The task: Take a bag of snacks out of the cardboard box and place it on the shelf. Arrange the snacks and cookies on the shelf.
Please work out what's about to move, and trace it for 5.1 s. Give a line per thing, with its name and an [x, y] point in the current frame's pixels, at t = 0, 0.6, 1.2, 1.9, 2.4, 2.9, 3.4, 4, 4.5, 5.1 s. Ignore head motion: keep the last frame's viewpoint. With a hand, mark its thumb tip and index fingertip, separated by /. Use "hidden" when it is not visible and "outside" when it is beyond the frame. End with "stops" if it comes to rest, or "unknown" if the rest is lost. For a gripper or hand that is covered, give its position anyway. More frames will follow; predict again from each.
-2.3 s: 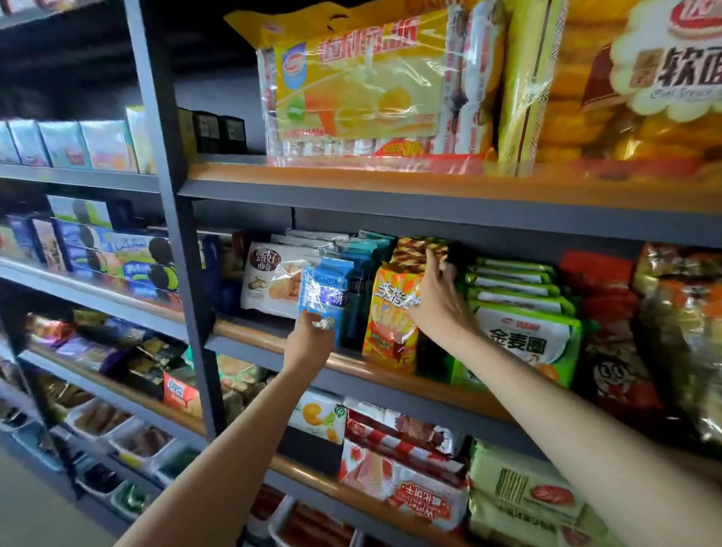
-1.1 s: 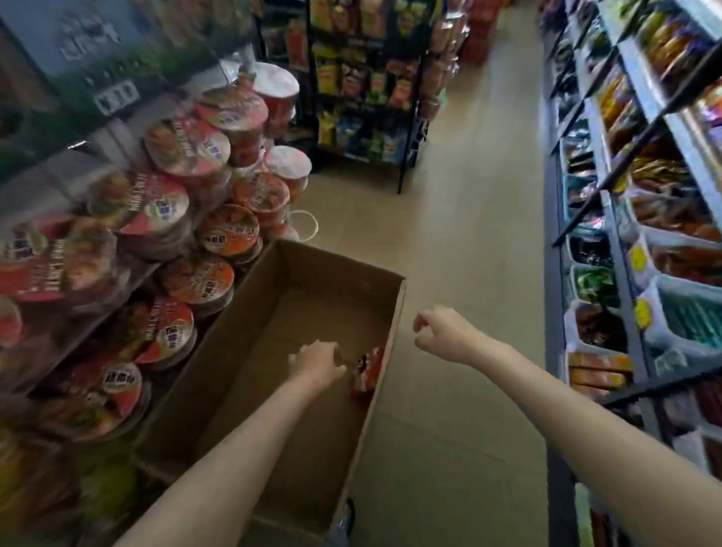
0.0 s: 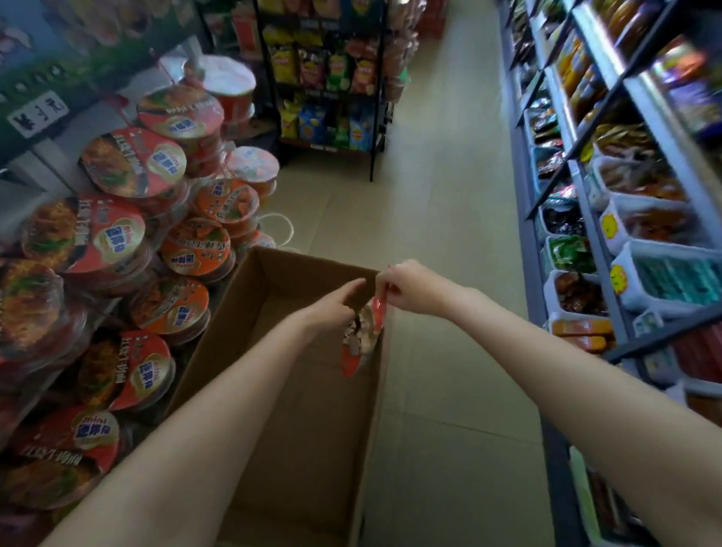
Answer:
red snack bag with cartoon boy: [363, 333] outside hidden hidden hidden hidden hidden hidden hidden hidden
left hand: [347, 317]/[362, 279] outside unknown

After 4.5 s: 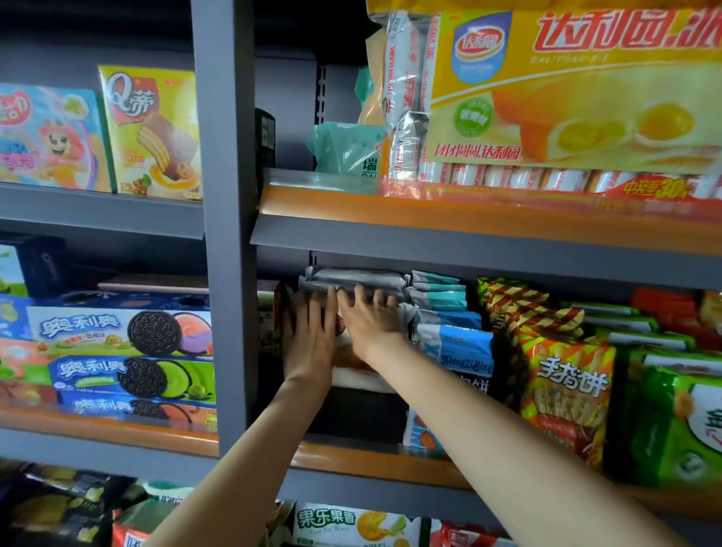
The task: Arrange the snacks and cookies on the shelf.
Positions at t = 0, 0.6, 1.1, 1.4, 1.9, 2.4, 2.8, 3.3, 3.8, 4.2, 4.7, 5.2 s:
blue koala biscuit pack: [451, 378] [453, 406] [458, 395] [461, 391] [464, 389] [467, 390] [455, 388] [463, 387] [461, 395] stops
yellow-orange finger biscuit pack: [564, 397] [564, 397] [564, 397] [564, 397] [564, 397] [564, 397] [564, 397] [564, 397] [565, 401] [555, 402] [549, 389] [537, 382]
left hand: [329, 346]/[326, 280] [411, 373]/[393, 316] [443, 438]/[429, 359] [440, 438]/[436, 359] [442, 447]/[430, 358] [455, 400]/[444, 327] [439, 393]/[431, 343] [477, 357]/[439, 304] [559, 410]/[547, 305] [547, 404]/[536, 312] [540, 392]/[533, 301] [524, 381]/[515, 304]
right hand: [362, 330]/[338, 282] [395, 333]/[402, 299] [449, 411]/[441, 311] [450, 406]/[436, 308] [457, 396]/[453, 324] [471, 409]/[466, 310] [465, 420]/[447, 321] [471, 393]/[462, 315] [572, 410]/[557, 309] [560, 389]/[550, 324] [555, 416]/[557, 313] [538, 410]/[551, 316]

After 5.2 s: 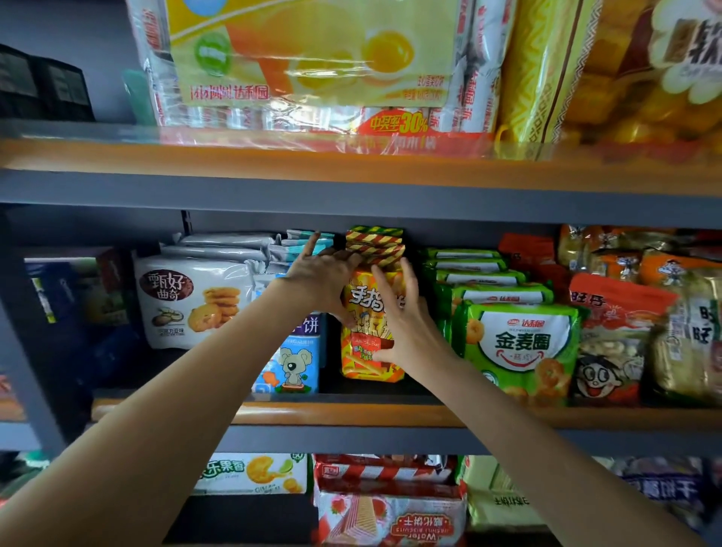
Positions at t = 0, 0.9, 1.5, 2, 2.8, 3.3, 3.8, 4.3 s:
green wheat ring biscuit pack: [519, 352] [519, 352] [519, 352] [519, 352] [519, 352] [519, 352] [505, 353] [484, 351]
left hand: [359, 325]/[361, 255] [323, 338]/[331, 274] [370, 318]/[352, 252] [363, 310]/[349, 250] [310, 360]/[310, 274] [399, 319]/[395, 273] [487, 360]/[471, 283] [472, 347]/[457, 286]
right hand: [369, 350]/[373, 262] [372, 324]/[378, 274] [379, 321]/[385, 267] [373, 328]/[379, 263] [367, 346]/[338, 270] [430, 315]/[439, 250] [524, 370]/[503, 289] [499, 355]/[488, 283]

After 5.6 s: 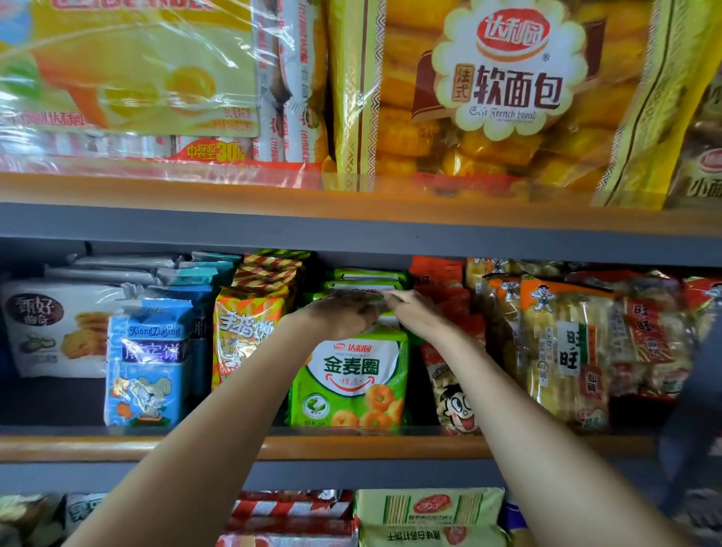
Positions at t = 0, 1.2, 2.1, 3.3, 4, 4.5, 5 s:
red snack bag with cartoon boy: [453, 383] [453, 383] [453, 383] [474, 375] [470, 352] [466, 349] [459, 356]
left hand: [375, 306]/[374, 291] [378, 310]/[370, 295] [361, 354]/[353, 323] [482, 390]/[428, 338] [473, 394]/[434, 321] [470, 392]/[427, 315] [467, 392]/[425, 320]
right hand: [385, 294]/[379, 298] [387, 277]/[386, 272] [367, 358]/[368, 303] [437, 331]/[450, 333] [477, 314]/[462, 275] [464, 365]/[481, 303] [436, 346]/[470, 296]

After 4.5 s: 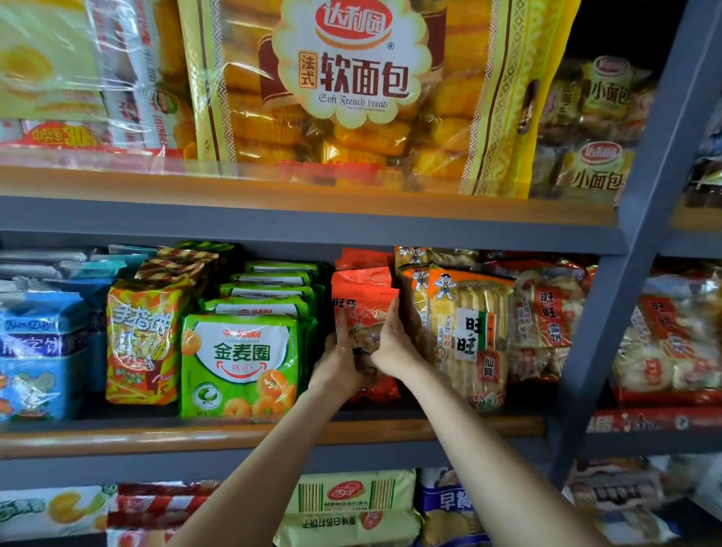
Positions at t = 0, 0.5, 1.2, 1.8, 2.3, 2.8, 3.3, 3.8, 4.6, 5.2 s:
red snack bag with cartoon boy: [364, 336] [361, 344] [364, 333] [359, 335] [361, 322] [364, 327] [367, 330] [364, 325] stops
left hand: [377, 379]/[340, 304] [375, 379]/[341, 310] [373, 366]/[346, 302] [375, 381]/[345, 308] [362, 355]/[345, 304] [365, 329]/[358, 289] [381, 369]/[364, 316] [377, 367]/[379, 314] stops
right hand: [376, 353]/[396, 292] [350, 335]/[390, 286] [352, 315]/[369, 300] [382, 367]/[354, 318] [365, 343]/[360, 307] [385, 325]/[371, 292] [343, 296]/[348, 265] [382, 285]/[378, 267] [349, 264]/[355, 276] [358, 293]/[369, 268]

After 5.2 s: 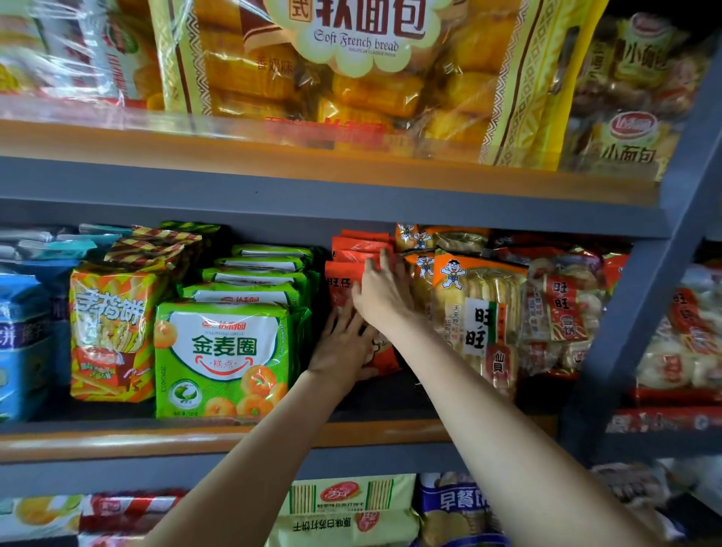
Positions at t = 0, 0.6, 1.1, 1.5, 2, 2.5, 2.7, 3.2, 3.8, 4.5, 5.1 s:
orange-topped rice cracker bag: [479, 321] [479, 321] [479, 321] [479, 321] [474, 327] [467, 320] [465, 317] [469, 309] [444, 310] [454, 309] [464, 311]
left hand: [376, 364]/[378, 305] [369, 365]/[378, 309] [353, 366]/[364, 322] [362, 372]/[374, 334] [476, 374]/[415, 314] [479, 352]/[426, 290] [461, 342]/[419, 282] [433, 350]/[431, 281] [421, 364]/[397, 306] [432, 367]/[402, 308] [443, 373]/[417, 306]
right hand: [356, 280]/[368, 252] [367, 298]/[369, 259] [374, 352]/[351, 310] [397, 347]/[371, 301] [458, 373]/[488, 291] [444, 369]/[479, 290] [444, 365]/[473, 288] [449, 348]/[477, 280] [451, 339]/[495, 271] [471, 346]/[505, 270] [491, 349]/[512, 270]

